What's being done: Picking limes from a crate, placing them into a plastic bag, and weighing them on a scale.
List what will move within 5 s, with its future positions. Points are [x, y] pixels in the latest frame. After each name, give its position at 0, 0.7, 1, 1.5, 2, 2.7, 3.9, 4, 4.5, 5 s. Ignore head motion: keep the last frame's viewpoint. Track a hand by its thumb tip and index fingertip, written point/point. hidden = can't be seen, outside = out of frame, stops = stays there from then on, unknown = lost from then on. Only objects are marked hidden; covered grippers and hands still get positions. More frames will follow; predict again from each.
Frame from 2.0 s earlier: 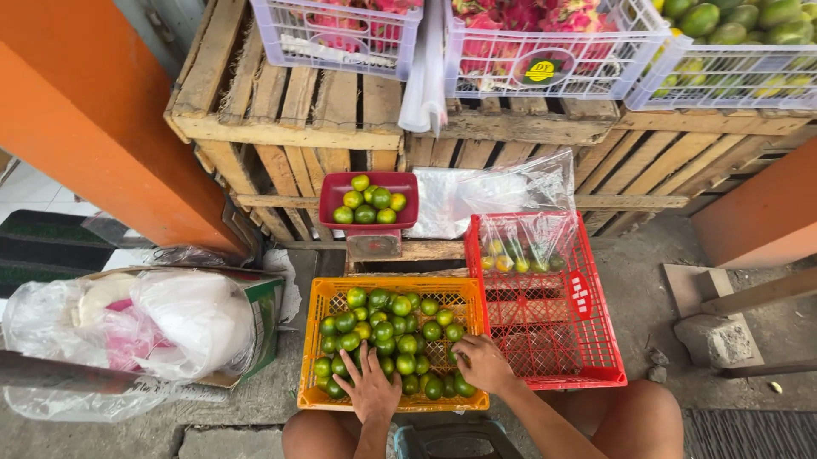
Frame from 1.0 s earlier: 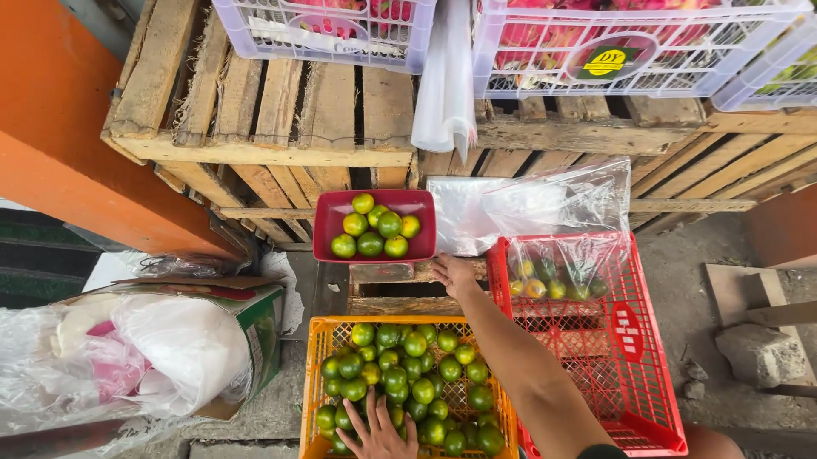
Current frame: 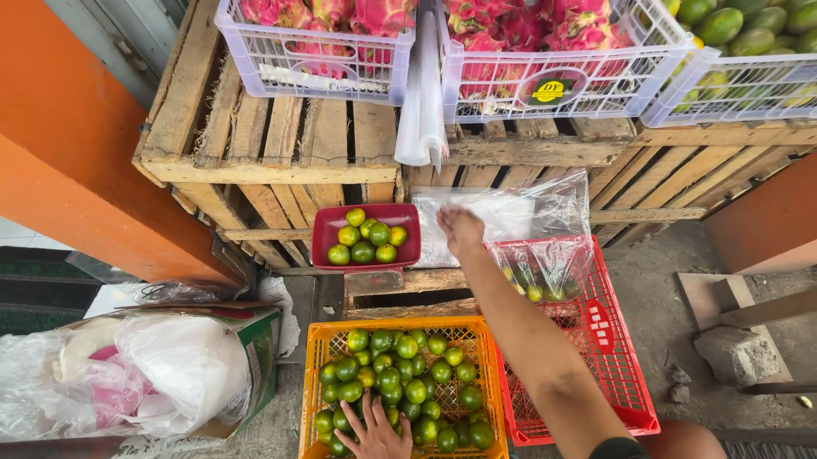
clear plastic zip bag: [470, 224] [503, 344] [516, 358] [519, 380] [510, 402] outside [504, 392] [490, 384] [484, 400] [476, 401]
left hand: [401, 416]/[375, 399] [408, 411]/[382, 391] [464, 397]/[481, 395] [444, 365]/[450, 355] [453, 369]/[428, 372] [408, 380]/[426, 376] [418, 393]/[394, 362] [440, 415]/[424, 383] outside/[537, 452] outside/[526, 436]
right hand: [450, 211]/[445, 204] [516, 393]/[514, 381] [534, 395]/[535, 384] outside outside [573, 419]/[569, 409] [598, 383]/[600, 403] [577, 395]/[582, 398] [535, 425]/[541, 431] [530, 436]/[520, 427]

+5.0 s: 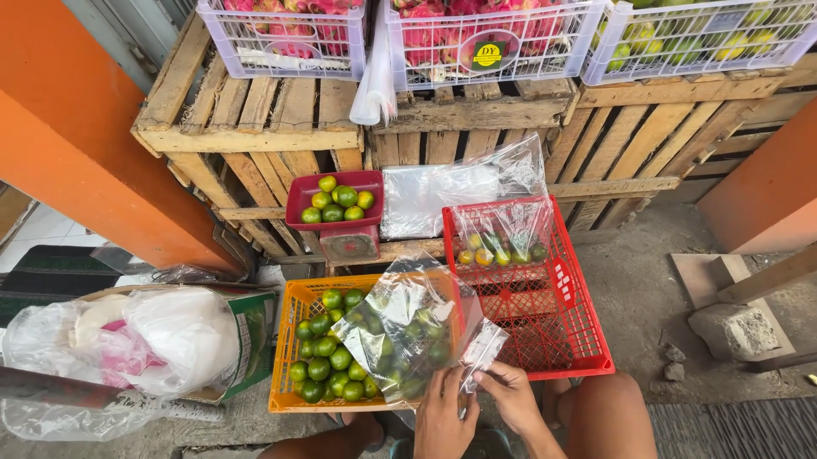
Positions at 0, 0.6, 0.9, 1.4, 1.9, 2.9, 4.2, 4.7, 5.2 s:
clear plastic zip bag: [415, 331] [418, 330] [412, 331] [425, 352] [424, 345] [425, 332] [424, 363] [419, 354] [411, 334]
left hand: [473, 396]/[464, 366] [470, 390]/[466, 377] [458, 404]/[458, 364] [399, 356]/[400, 348] [404, 370]/[395, 372] [352, 346]/[343, 325] [362, 380]/[360, 372] [348, 384]/[343, 371] [361, 344]/[355, 360]
right hand: [476, 374]/[468, 368] [471, 379]/[472, 370] [463, 383]/[465, 381] [499, 356]/[493, 344] [512, 351]/[508, 339] [520, 329]/[519, 323] [504, 373]/[510, 341] [509, 349]/[504, 337] [491, 317]/[490, 312]

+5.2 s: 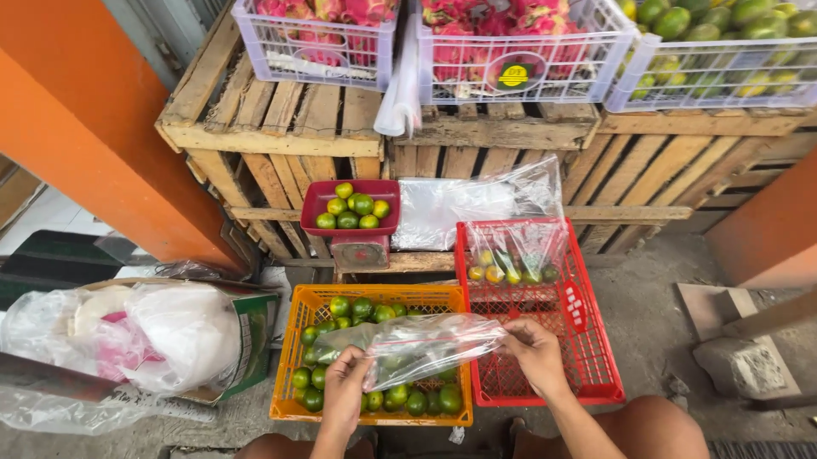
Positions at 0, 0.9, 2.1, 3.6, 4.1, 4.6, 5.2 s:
clear plastic zip bag: [421, 348] [416, 380] [424, 363] [436, 393] [432, 376] [428, 367] [434, 388]
left hand: [370, 355]/[364, 371] [360, 379]/[353, 397] [369, 396]/[360, 379] [366, 379]/[368, 377] [377, 391]/[374, 384] [367, 387]/[361, 378] [370, 389]/[367, 384]
right hand: [503, 335]/[502, 331] [496, 360]/[488, 361] [508, 362]/[504, 346] [501, 370]/[493, 381] [496, 363]/[489, 355] [509, 358]/[503, 343] [494, 357]/[495, 369]

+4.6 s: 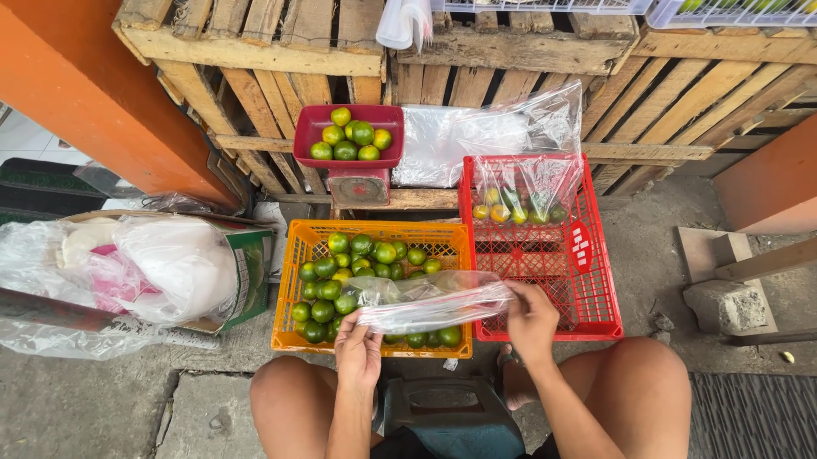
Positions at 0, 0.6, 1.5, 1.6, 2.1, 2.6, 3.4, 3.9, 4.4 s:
clear plastic zip bag: [428, 303] [434, 323] [434, 306] [438, 309] [449, 304] [451, 320] [445, 322] [445, 321] [430, 308]
left hand: [366, 321]/[359, 312] [369, 323]/[366, 319] [377, 336]/[368, 318] [381, 342]/[378, 320] [383, 336]/[376, 318] [393, 330]/[379, 342] [383, 321]/[384, 325] [387, 330]/[375, 324] [367, 319]/[361, 308]
right hand: [512, 296]/[507, 282] [496, 295]/[496, 307] [505, 324]/[506, 292] [513, 320]/[507, 293] [521, 309]/[533, 292] [514, 304]/[512, 293] [514, 311]/[506, 300] [520, 294]/[513, 303] [481, 321]/[489, 301]

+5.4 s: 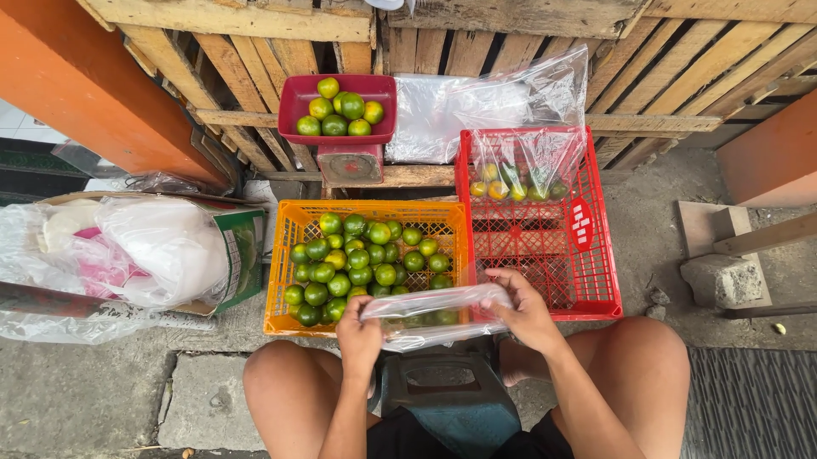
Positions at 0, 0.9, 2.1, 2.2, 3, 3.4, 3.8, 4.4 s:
clear plastic zip bag: [434, 314] [446, 303] [459, 293] [459, 293] [457, 298] [456, 297] [446, 302] [516, 278]
left hand: [372, 320]/[379, 304] [388, 320]/[382, 292] [395, 316]/[388, 315] [391, 314]/[386, 321] [383, 306]/[385, 315] [394, 317]/[379, 290] [381, 304]/[379, 299] [450, 270]/[446, 264]
right hand: [483, 304]/[485, 274] [514, 279]/[501, 271] [528, 281]/[525, 271] [525, 280]/[523, 271] [524, 279]/[525, 269] [521, 282]/[519, 269] [501, 301]/[502, 281] [586, 272]/[580, 249]

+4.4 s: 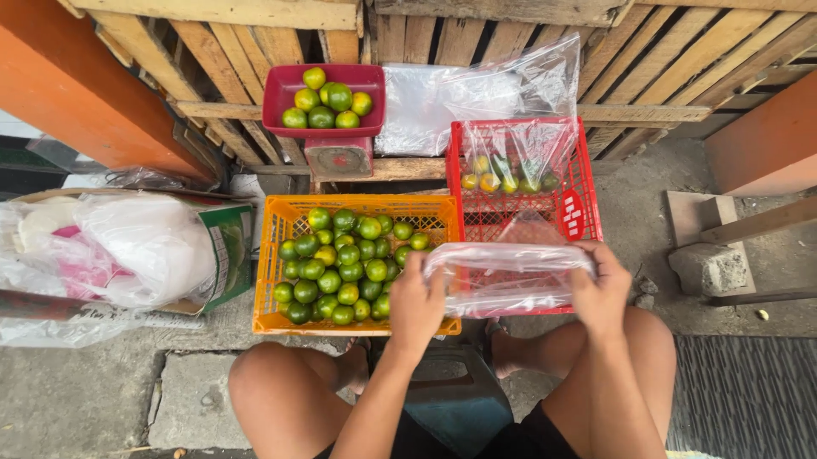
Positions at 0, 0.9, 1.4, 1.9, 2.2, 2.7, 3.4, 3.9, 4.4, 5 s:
clear plastic zip bag: [508, 274] [566, 256] [578, 255] [559, 265] [556, 259] [540, 263] [534, 263] [539, 254] [513, 263] [453, 240]
left hand: [441, 267]/[437, 261] [486, 256]/[488, 259] [495, 281]/[490, 245] [524, 301]/[513, 270] [543, 309]/[523, 272] [517, 289]/[509, 274] [492, 296]/[480, 290] [514, 291]/[518, 292] [354, 278]/[363, 269] [356, 259]/[354, 245]
right hand: [577, 268]/[572, 245] [600, 258]/[605, 239] [615, 251]/[609, 236] [608, 257]/[600, 246] [542, 281]/[532, 279] [537, 294]/[540, 258] [531, 293]/[538, 252] [525, 285]/[522, 284] [525, 257]/[521, 254] [399, 165]/[397, 154]

